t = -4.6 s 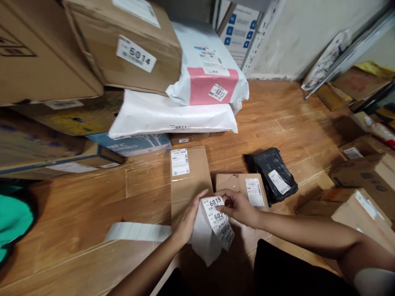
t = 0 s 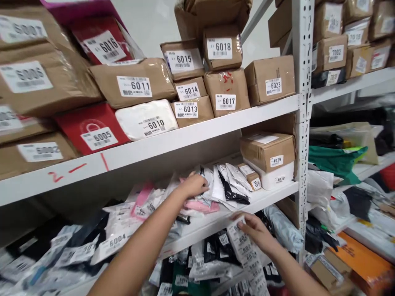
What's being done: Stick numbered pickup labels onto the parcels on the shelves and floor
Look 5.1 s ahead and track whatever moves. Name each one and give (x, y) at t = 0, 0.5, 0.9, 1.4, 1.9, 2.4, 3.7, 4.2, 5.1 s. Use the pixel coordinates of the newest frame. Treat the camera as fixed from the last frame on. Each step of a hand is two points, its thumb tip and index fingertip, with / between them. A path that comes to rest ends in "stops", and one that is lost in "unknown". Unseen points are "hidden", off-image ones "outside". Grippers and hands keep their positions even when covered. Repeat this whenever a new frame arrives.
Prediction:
strip of numbered labels: (247, 253) (205, 230) (210, 214) (214, 202) (213, 200) (209, 213) (215, 242) (211, 231) (220, 234)
light grey plastic mailer: (207, 181) (206, 190) (209, 186) (212, 180) (211, 179) (205, 173) (204, 182) (199, 178) (202, 176)
left hand: (210, 189)/(206, 191) (200, 188)/(210, 184) (200, 191)/(211, 186) (204, 191)/(209, 188) (203, 188)/(209, 189) (212, 189)/(214, 192) (212, 191)/(215, 184) (214, 188)/(216, 194) (219, 190)/(222, 184)
right hand: (238, 224)/(234, 223) (213, 209)/(212, 209) (216, 205)/(215, 205) (219, 198)/(214, 197) (217, 195)/(212, 192) (213, 192)/(209, 193) (218, 203)/(220, 214) (218, 195)/(218, 201) (222, 215)/(226, 221)

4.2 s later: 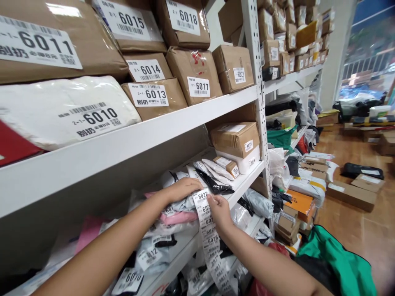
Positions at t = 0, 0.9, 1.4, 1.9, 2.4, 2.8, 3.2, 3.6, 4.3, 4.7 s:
strip of numbered labels: (210, 234) (222, 232) (232, 214) (231, 214) (237, 212) (233, 206) (223, 199) (225, 194) (229, 203) (228, 204)
small black plastic mailer: (215, 186) (216, 184) (208, 184) (202, 175) (203, 175) (204, 188) (204, 171) (207, 167) (218, 185) (218, 185)
left hand: (201, 188)/(204, 194) (205, 188)/(206, 181) (208, 187)/(216, 188) (217, 182)/(214, 185) (216, 182)/(213, 183) (205, 175)/(206, 172) (211, 182)/(212, 187) (208, 172)/(214, 178) (211, 173)/(208, 175) (209, 173)/(209, 175)
right hand: (207, 193)/(207, 200) (219, 211)/(222, 215) (226, 184)/(223, 185) (221, 182)/(225, 191) (230, 196)/(230, 202) (227, 191)/(235, 197) (219, 187)/(224, 192) (217, 179)/(215, 178) (217, 176)/(218, 183) (216, 178)/(218, 183)

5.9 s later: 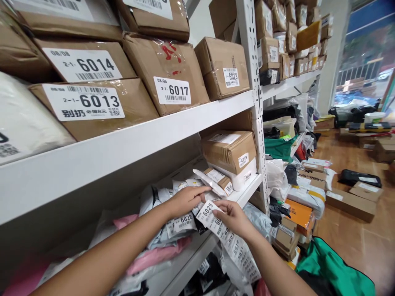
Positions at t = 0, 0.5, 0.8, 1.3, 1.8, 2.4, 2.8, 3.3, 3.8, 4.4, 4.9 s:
strip of numbered labels: (226, 234) (222, 234) (229, 243) (242, 238) (237, 237) (236, 235) (245, 233) (228, 232) (225, 229) (217, 218) (285, 235)
flat white mailer: (210, 183) (210, 183) (210, 183) (210, 183) hidden hidden hidden (215, 187) (218, 182) (215, 179) (265, 200)
small white plastic mailer: (207, 196) (205, 195) (205, 195) (203, 195) (197, 189) (200, 191) (206, 198) (204, 198) (204, 198) (203, 193) (204, 183)
left hand: (200, 197)/(211, 195) (208, 194)/(207, 196) (210, 196)/(209, 190) (207, 194)/(204, 182) (217, 199)/(212, 201) (218, 201)/(213, 205) (209, 206)/(215, 186) (212, 181)/(217, 182) (218, 174)/(219, 179) (212, 171)/(213, 174) (197, 189)/(201, 192)
right hand: (213, 210)/(211, 210) (212, 201)/(218, 208) (219, 208)/(224, 214) (238, 223)/(239, 216) (219, 198)/(226, 206) (229, 211)/(243, 221) (243, 222)/(251, 224) (221, 211)/(216, 199) (221, 207)/(215, 198) (215, 199)/(211, 196) (281, 208)/(284, 217)

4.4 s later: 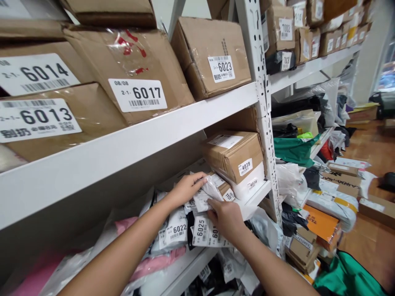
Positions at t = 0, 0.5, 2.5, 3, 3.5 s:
strip of numbered labels: (211, 233) (293, 269) hidden hidden hidden
flat white mailer: (212, 188) (270, 215) hidden hidden hidden
small white plastic mailer: (201, 201) (204, 189) hidden hidden hidden
left hand: (208, 180)/(210, 183) (191, 199)/(195, 203) unknown
right hand: (211, 211)/(208, 206) (289, 233)/(294, 243) unknown

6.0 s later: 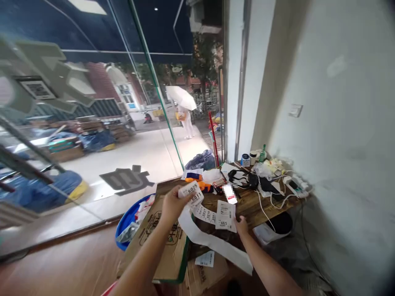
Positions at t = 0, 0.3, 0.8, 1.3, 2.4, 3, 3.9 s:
strip of numbered labels: (199, 207) (204, 207) (188, 224) (151, 244) (137, 244) (189, 216) (181, 257)
blank white backing paper strip: (219, 245) (211, 225) (193, 263) (124, 265) (122, 248) (153, 230) (169, 243)
left hand: (196, 194)/(190, 194) (200, 207)/(200, 207) (182, 213)/(182, 218) (147, 228)/(141, 238) (135, 229)/(139, 234) (127, 208)/(129, 212) (165, 232)/(172, 224)
right hand: (228, 204)/(228, 209) (207, 202)/(203, 199) (182, 219)/(190, 222) (147, 235)/(157, 242) (134, 232)/(143, 241) (191, 197)/(195, 200) (173, 238)/(172, 238)

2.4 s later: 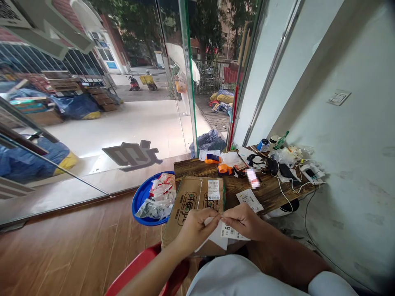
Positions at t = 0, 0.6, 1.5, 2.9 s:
strip of numbered labels: (230, 232) (264, 202) (236, 237) (231, 214)
blank white backing paper strip: (213, 237) (212, 213) (221, 223) (159, 185)
left hand: (219, 216)/(222, 221) (179, 189)/(178, 193) (217, 214)/(219, 205) (164, 184)/(163, 186)
right hand: (224, 220)/(233, 229) (265, 183)/(262, 185) (222, 219)/(219, 218) (231, 206)/(230, 208)

